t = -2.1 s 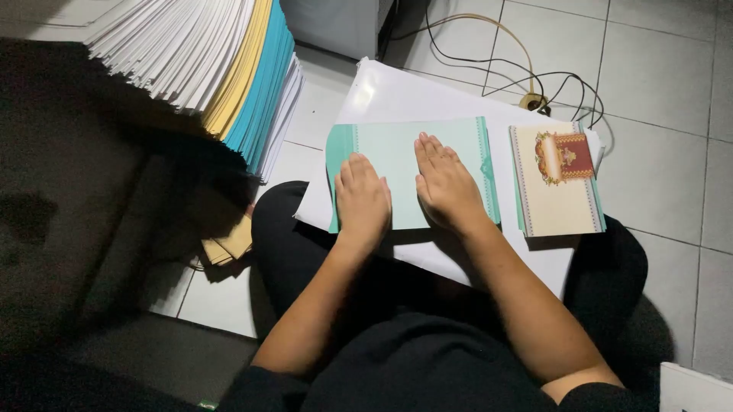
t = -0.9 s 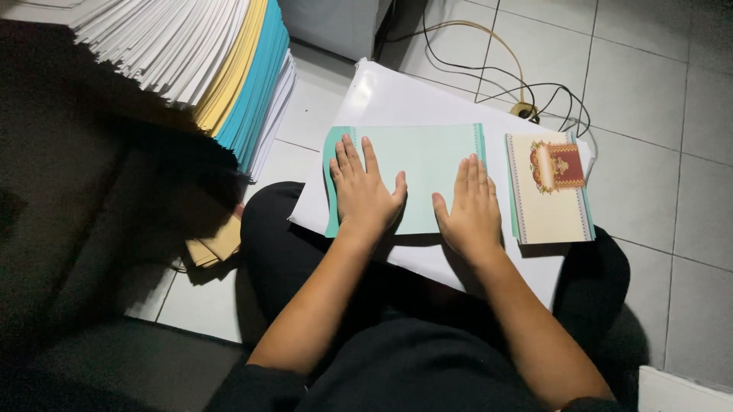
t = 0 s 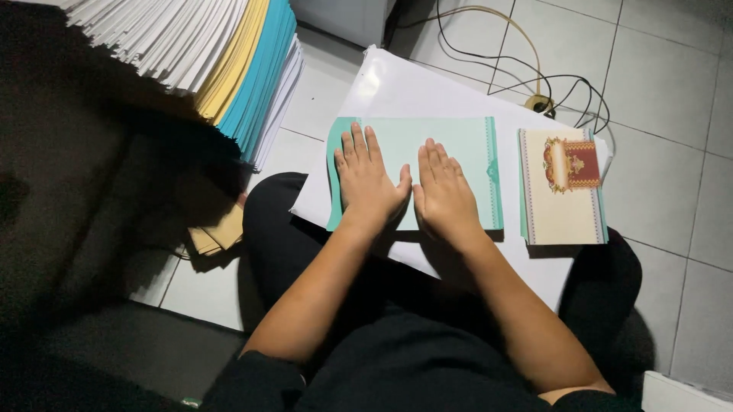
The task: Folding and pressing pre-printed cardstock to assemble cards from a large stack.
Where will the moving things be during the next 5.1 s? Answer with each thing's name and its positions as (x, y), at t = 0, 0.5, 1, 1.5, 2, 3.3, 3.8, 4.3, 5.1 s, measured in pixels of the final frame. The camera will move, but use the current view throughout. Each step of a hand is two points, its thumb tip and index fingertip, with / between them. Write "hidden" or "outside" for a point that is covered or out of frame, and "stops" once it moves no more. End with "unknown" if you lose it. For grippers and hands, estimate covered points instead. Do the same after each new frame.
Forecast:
left hand: (407, 168)/(368, 131) (403, 186)/(370, 150) (404, 189)/(371, 148) (403, 188)/(369, 149) (404, 190)/(369, 149) (404, 157)/(365, 124) stops
right hand: (414, 187)/(422, 150) (417, 189)/(423, 151) (420, 156)/(440, 122) (443, 196)/(475, 166) (410, 166)/(425, 129) (445, 168)/(478, 139) (423, 194)/(426, 155) (412, 183)/(422, 145) (415, 164)/(423, 127)

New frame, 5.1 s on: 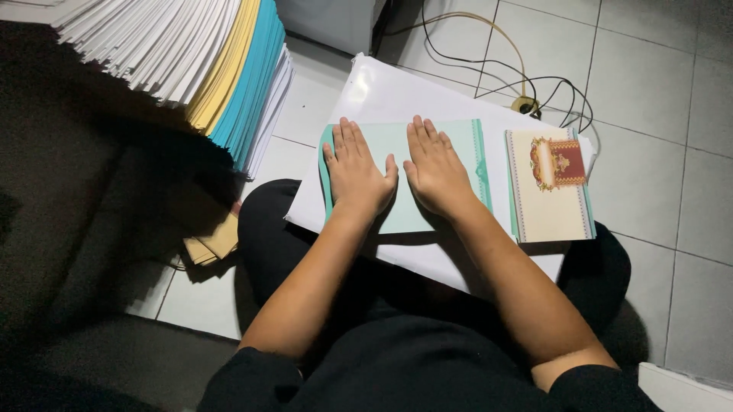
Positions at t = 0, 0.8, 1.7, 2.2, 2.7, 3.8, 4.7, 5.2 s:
cream and mint card with red ornament: (550, 185) (550, 185) (550, 185) (550, 185) (550, 185) (554, 180) (444, 175) (434, 180)
left hand: (392, 158)/(353, 126) (390, 157)/(351, 125) (422, 174)/(420, 142) (416, 185)/(391, 146) (416, 185)/(392, 147) (410, 184)/(391, 149) (414, 191)/(429, 201) (391, 184)/(402, 195)
right hand: (405, 163)/(412, 127) (404, 150)/(412, 116) (448, 182)/(461, 148) (456, 185)/(468, 155) (505, 184)/(529, 187) (553, 225)/(550, 208) (480, 200)/(489, 189) (449, 224)/(474, 181)

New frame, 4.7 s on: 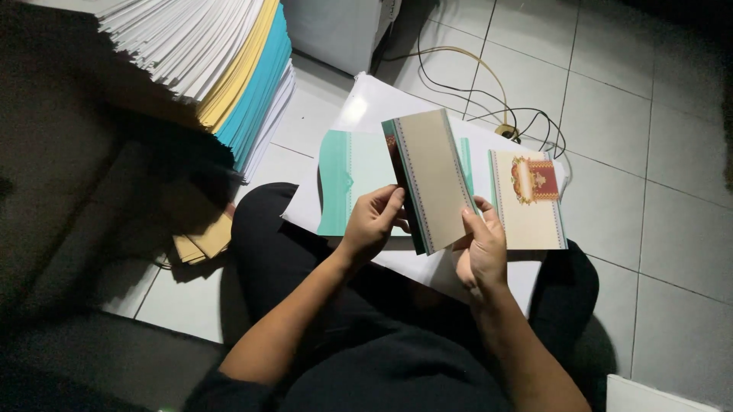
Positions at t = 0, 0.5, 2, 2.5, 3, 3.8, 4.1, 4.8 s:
cream and mint card with red ornament: (433, 181) (424, 186) (405, 186) (406, 187) (400, 186) stops
left hand: (405, 190)/(418, 201) (384, 184)/(393, 195) (360, 192)/(334, 159) (352, 198)/(339, 160) (361, 184)/(359, 166) (395, 183)/(375, 148) (394, 183)/(373, 148) (387, 168)/(359, 137)
right hand: (464, 207)/(472, 198) (434, 228)/(459, 191) (405, 192)/(407, 160) (405, 192)/(406, 160) (404, 194)/(406, 160) (395, 159)/(403, 128) (424, 175)/(459, 153) (401, 166)/(414, 136)

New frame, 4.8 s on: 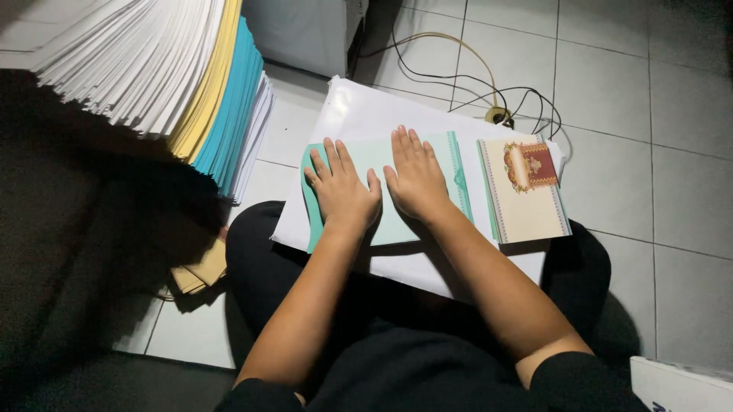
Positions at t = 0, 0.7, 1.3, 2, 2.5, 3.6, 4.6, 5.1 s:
stack of opened mint-green cards: (386, 191) (373, 193) (380, 187) (426, 184) (420, 184) (400, 185) (388, 188) (388, 188)
left hand: (372, 174)/(339, 145) (313, 170)/(293, 169) (299, 188)/(284, 155) (337, 192)/(329, 154) (334, 211)/(325, 156) (337, 184)/(304, 153) (396, 203)/(374, 163) (390, 200)/(370, 163)
right hand: (386, 169)/(395, 135) (410, 187)/(441, 156) (469, 175)/(468, 176) (500, 179)/(550, 119) (505, 194)/(522, 137) (459, 167)/(464, 165) (403, 172)/(395, 141) (503, 216)/(511, 195)

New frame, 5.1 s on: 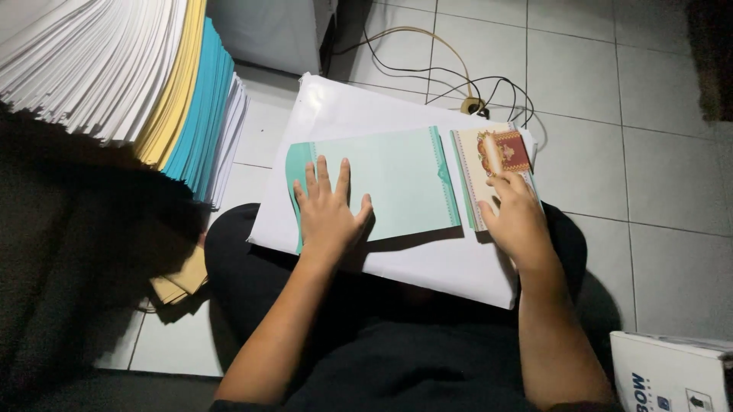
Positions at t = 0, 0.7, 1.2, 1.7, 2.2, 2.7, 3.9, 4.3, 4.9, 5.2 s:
cream and mint card with red ornament: (497, 175) (505, 177) (470, 146) (371, 180) (387, 179) (378, 187) (371, 186) stops
left hand: (367, 198)/(344, 162) (365, 200)/(346, 166) (364, 208)/(361, 190) (351, 195)/(362, 208) (338, 185)/(345, 199) (322, 192)/(320, 209) (321, 200)/(300, 183) (324, 196)/(319, 177) (369, 187)/(332, 156) (366, 184)/(333, 152)
right hand: (479, 207)/(487, 186) (499, 236)/(489, 218) (514, 186)/(519, 188) (425, 206)/(436, 199) (440, 209)/(445, 173) (396, 205)/(396, 172) (374, 194)/(370, 161) (379, 194)/(371, 162) (380, 174)/(366, 142) (383, 160)/(398, 129)

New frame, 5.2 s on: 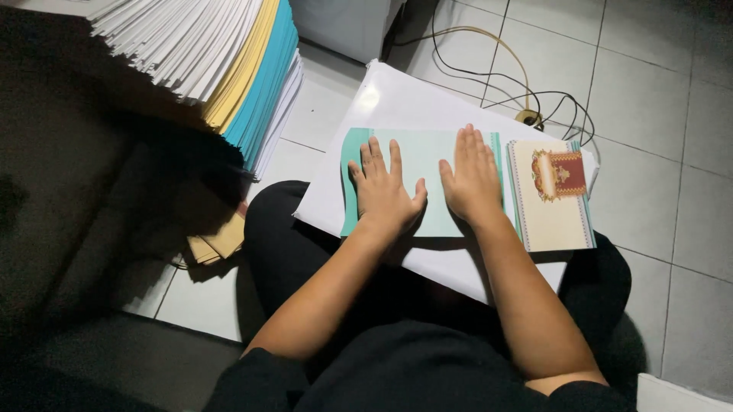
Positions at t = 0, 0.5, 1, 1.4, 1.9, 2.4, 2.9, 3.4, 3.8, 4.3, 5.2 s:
cream and mint card with red ornament: (551, 195) (551, 195) (551, 195) (551, 195) (551, 195) (551, 195) (551, 195) (551, 195) (551, 195) (564, 205) (454, 186)
left hand: (421, 182)/(392, 145) (418, 184)/(390, 145) (414, 173)/(381, 140) (412, 174)/(379, 140) (416, 174)/(380, 140) (417, 173)/(380, 139) (415, 173)/(379, 140) (408, 174)/(393, 145) (401, 172)/(398, 151) (410, 175)/(419, 169) (444, 211)/(445, 208)
right hand: (442, 161)/(461, 133) (425, 179)/(425, 142) (432, 223)/(432, 185) (450, 156)/(477, 130) (424, 188)/(437, 153) (423, 194)/(434, 160) (446, 204)/(465, 174) (456, 200)/(445, 177) (529, 266)/(531, 234) (548, 236)/(548, 230) (446, 226)/(465, 184)

